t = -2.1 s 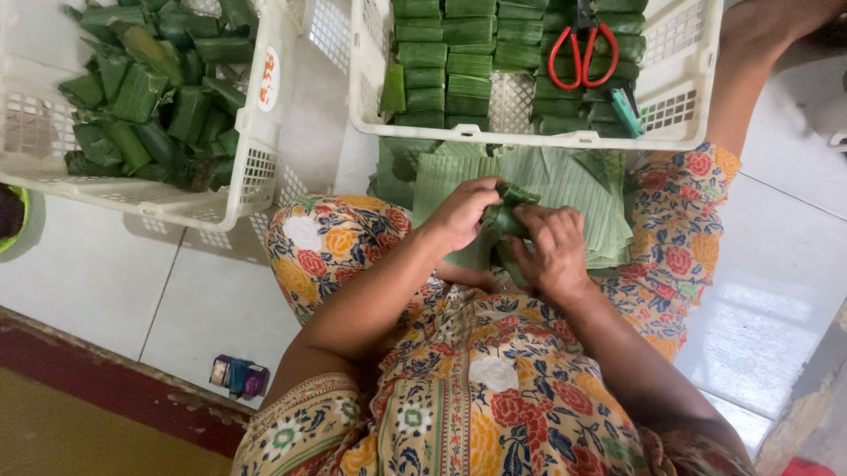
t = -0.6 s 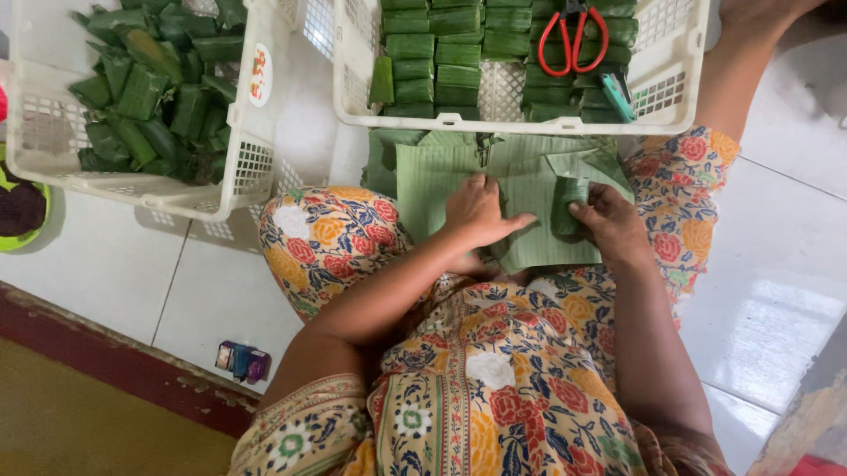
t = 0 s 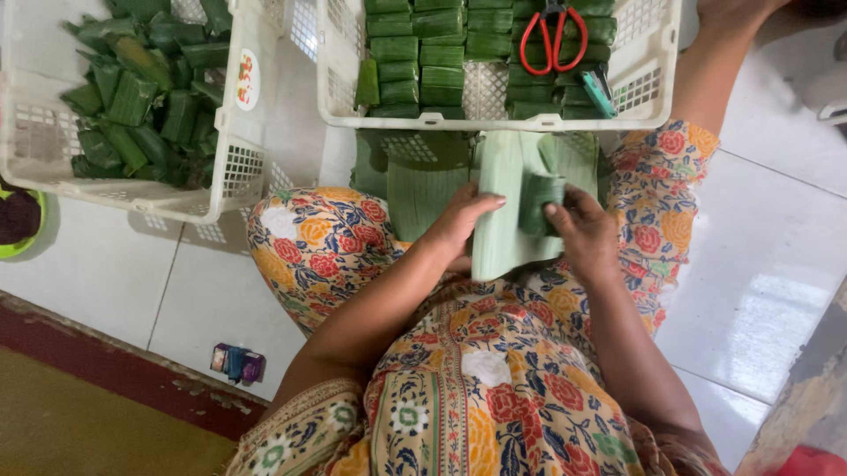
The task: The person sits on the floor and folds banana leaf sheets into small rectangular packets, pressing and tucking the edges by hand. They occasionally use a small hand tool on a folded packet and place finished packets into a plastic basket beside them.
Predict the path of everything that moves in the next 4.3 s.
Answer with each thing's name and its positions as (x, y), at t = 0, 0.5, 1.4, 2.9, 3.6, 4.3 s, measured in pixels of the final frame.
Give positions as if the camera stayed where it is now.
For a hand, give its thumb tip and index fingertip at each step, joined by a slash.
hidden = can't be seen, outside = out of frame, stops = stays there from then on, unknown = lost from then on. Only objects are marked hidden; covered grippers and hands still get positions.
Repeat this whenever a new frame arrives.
banana leaf wrapper: (506, 205) (496, 230) (490, 221) (488, 256) (492, 269) (493, 278)
left hand: (498, 198)/(508, 185) (508, 239)/(507, 211) (483, 226)/(483, 191) (482, 208)/(489, 201) (485, 216)/(482, 208) (504, 230)/(497, 227)
right hand: (550, 208)/(557, 190) (512, 226)/(510, 217) (494, 241)/(506, 205) (508, 209)/(506, 210) (505, 226)/(501, 217) (516, 225)/(524, 219)

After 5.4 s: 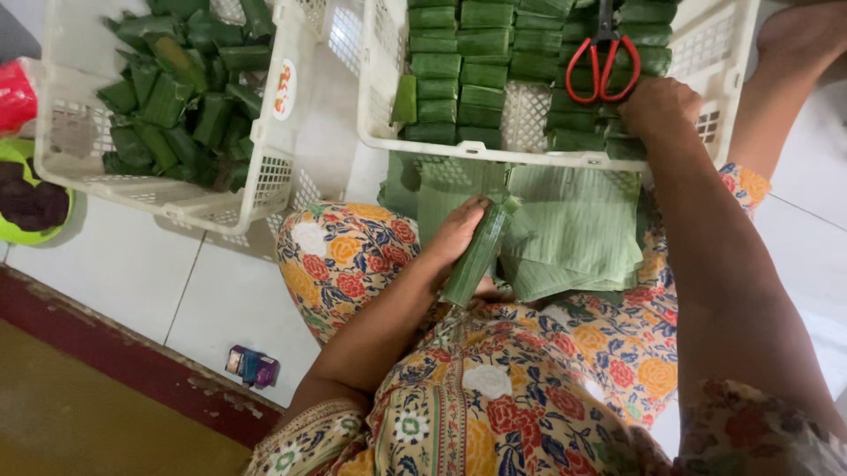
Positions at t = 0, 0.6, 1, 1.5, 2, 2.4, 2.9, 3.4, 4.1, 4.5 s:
banana leaf wrapper: (478, 251) (485, 255) (477, 286) (477, 317) (471, 319) (490, 298) (527, 235) (529, 296) (508, 323) (510, 318)
teal stapler: hidden (674, 103) (572, 258) (538, 300) (525, 295) (570, 270) (567, 293) (584, 277) (542, 302) (550, 300)
left hand: (486, 210)/(495, 204) (490, 208)/(503, 215) (501, 236)/(507, 239) (514, 270)/(515, 266) (510, 273)/(509, 270) (510, 249)/(530, 250) (539, 273)/(523, 211) (534, 275)/(535, 258) (516, 287)/(522, 281) (513, 298)/(497, 269)
right hand: (617, 104)/(643, 98) (705, 66)/(702, 48) (547, 265)/(565, 213) (521, 312)/(532, 268) (520, 308)/(524, 280) (544, 263)/(556, 225) (541, 296)/(554, 259) (553, 274)/(564, 251) (518, 301)/(531, 277) (524, 295)/(524, 280)

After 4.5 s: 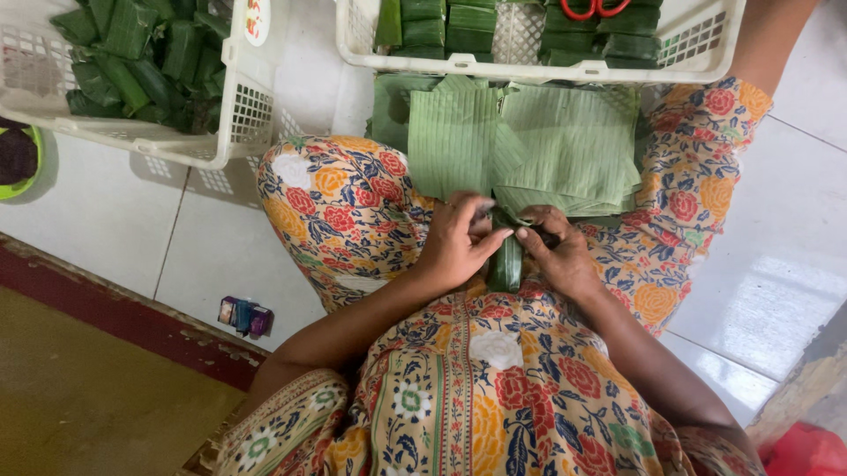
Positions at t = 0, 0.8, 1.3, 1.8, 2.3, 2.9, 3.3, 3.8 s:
banana leaf wrapper: (504, 255) (510, 233) (488, 239) (482, 253) (483, 255) (185, 74) (192, 66) (192, 66)
teal stapler: (545, 235) (564, 207) (543, 226) (522, 245) (513, 241) (504, 168) (497, 106) hidden
pale green banana leaf sheet: (566, 141) (566, 141) (566, 141) (566, 141) (566, 141) (566, 141) (566, 141) (546, 139)
pale green banana leaf sheet: (451, 140) (451, 140) (451, 140) (451, 140) (451, 140) (451, 140) (451, 140) (465, 128)
left hand: (507, 235)/(491, 206) (504, 190)/(518, 197) (495, 199)/(499, 206) (503, 219)/(499, 215) (505, 224)/(501, 221) (242, 115)/(266, 89) (452, 154)/(462, 144) (436, 119)/(434, 90)
right hand: (518, 235)/(519, 220) (534, 197)/(540, 197) (518, 225)/(516, 219) (503, 256)/(512, 213) (503, 256)/(515, 227) (503, 177)/(527, 164) (489, 145)/(491, 122) (582, 136)/(583, 132)

